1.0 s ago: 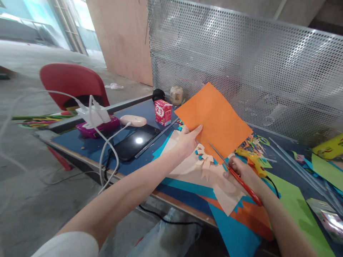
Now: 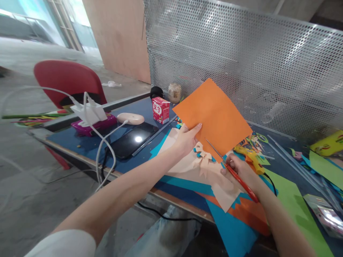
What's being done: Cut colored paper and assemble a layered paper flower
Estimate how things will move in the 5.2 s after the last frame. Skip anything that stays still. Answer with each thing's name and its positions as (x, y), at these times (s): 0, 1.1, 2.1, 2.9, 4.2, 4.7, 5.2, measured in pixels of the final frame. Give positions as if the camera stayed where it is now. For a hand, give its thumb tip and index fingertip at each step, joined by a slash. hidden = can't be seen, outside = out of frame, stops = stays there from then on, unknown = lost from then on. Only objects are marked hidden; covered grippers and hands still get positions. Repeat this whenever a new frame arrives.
left hand: (203, 124)/(200, 114) (204, 126)/(201, 114) (207, 127)/(204, 117) (199, 120)/(200, 115) (203, 124)/(203, 115) (205, 126)/(206, 120) (204, 126)/(205, 120)

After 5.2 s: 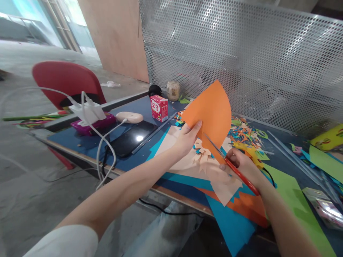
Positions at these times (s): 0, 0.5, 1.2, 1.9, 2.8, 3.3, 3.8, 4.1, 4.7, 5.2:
orange paper sheet: (211, 116) (210, 116) (211, 116) (214, 118) (217, 120) (223, 124) (221, 130) (217, 130) (216, 133) (217, 136)
left hand: (202, 122)/(203, 117) (202, 122)/(203, 116) (202, 123)/(205, 116) (201, 123)/(205, 120) (201, 122)/(207, 118) (203, 124)/(209, 116) (203, 122)/(208, 120) (206, 123)/(211, 121) (205, 122)/(210, 112) (206, 124)/(209, 117)

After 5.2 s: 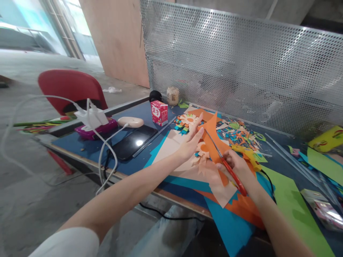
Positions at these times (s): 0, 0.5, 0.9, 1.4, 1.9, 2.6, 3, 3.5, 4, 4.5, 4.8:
orange paper sheet: (214, 138) (216, 144) (218, 145) (219, 148) (218, 150) (207, 148) (205, 147) (211, 148) (208, 148) (178, 150) (176, 149)
scissors with red and yellow handles: (225, 163) (226, 163) (226, 163) (225, 161) (235, 152) (217, 153) (216, 152) (250, 146) (248, 145) (241, 145) (233, 146)
long orange paper strip: hidden hidden hidden hidden (223, 164) (202, 146) (210, 145) (243, 139) (241, 142) (232, 146) (226, 150)
left hand: (203, 127)/(207, 121) (206, 131)/(203, 138) (207, 132)/(203, 139) (209, 135)/(205, 141) (205, 131)/(204, 134) (201, 130)/(203, 132) (201, 129)/(202, 133) (185, 132)/(187, 121) (189, 139)/(185, 128) (160, 132)/(163, 126) (221, 145)/(216, 144)
right hand: (215, 165)/(223, 162) (215, 164)/(223, 162) (214, 164)/(223, 163) (215, 165)/(224, 162) (225, 153)/(233, 151) (209, 155)/(220, 147) (208, 152)/(218, 145) (240, 140)/(252, 139) (240, 139)/(251, 140) (228, 143)/(238, 140) (221, 150)/(232, 144)

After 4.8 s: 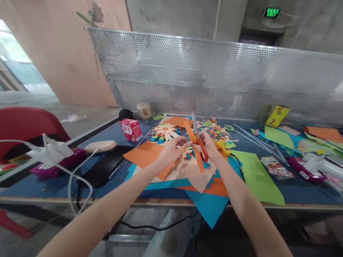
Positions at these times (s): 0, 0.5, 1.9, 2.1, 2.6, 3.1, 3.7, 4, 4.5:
scissors with red and yellow handles: (199, 140) (203, 147) (198, 150) (198, 149) (197, 145) (204, 142) (202, 144) (200, 150) (198, 150)
long orange paper strip: (195, 145) (173, 130) (182, 130) (182, 128) (176, 139) (179, 160) (175, 141) (174, 126) (176, 126)
left hand: (189, 143)/(187, 143) (174, 129)/(175, 131) (176, 132)/(175, 132) (176, 133)/(175, 132) (180, 134)/(178, 131) (174, 164)/(174, 158) (175, 144)/(172, 145) (173, 132)/(171, 131) (174, 132)/(171, 131)
right hand: (189, 146)/(199, 139) (194, 146)/(202, 139) (188, 150)/(197, 145) (188, 150)/(197, 145) (190, 148)/(200, 145) (196, 144)/(206, 142) (194, 145)/(202, 141) (190, 150)/(198, 144) (190, 150)/(198, 145)

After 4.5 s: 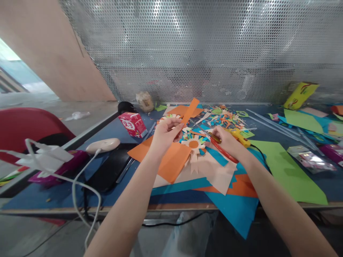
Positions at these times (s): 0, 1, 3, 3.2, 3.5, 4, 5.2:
orange paper sheet: (161, 158) (161, 158) (188, 100) (186, 103) (183, 111) stops
scissors with red and yellow handles: (215, 143) (218, 137) (217, 150) (217, 151) (216, 151) (217, 150) (221, 152)
long orange paper strip: (187, 117) (187, 123) (185, 177) stops
short orange paper strip: hidden hidden hidden hidden hidden (188, 120) (179, 121)
left hand: (185, 124)/(182, 123) (181, 127)/(179, 130) (182, 97)/(181, 95) unknown
right hand: (205, 145)/(214, 138) (210, 137)/(219, 134) (216, 148)/(218, 140) (217, 150)/(217, 139) (217, 151)/(217, 141) (217, 154)/(217, 142) (234, 136)/(244, 134)

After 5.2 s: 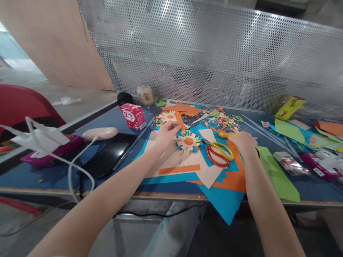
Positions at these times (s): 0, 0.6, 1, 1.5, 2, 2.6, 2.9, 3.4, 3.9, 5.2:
short orange paper strip: (179, 119) (182, 123) (182, 123) (181, 123) (181, 123) (183, 123) (185, 125) (183, 124) (182, 124) (179, 119)
yellow hot glue gun: (232, 136) (209, 118) (204, 122) (203, 121) (206, 121) (220, 118) (232, 124) (231, 124) (233, 131) (233, 131)
right hand: (228, 138)/(237, 137) (213, 129)/(218, 121) (209, 131)/(213, 124) (207, 131)/(212, 123) (212, 130)/(214, 123) (219, 127)/(226, 120) (228, 127)/(234, 128) (233, 130)/(228, 124) (228, 140)/(218, 136) (200, 130)/(200, 128)

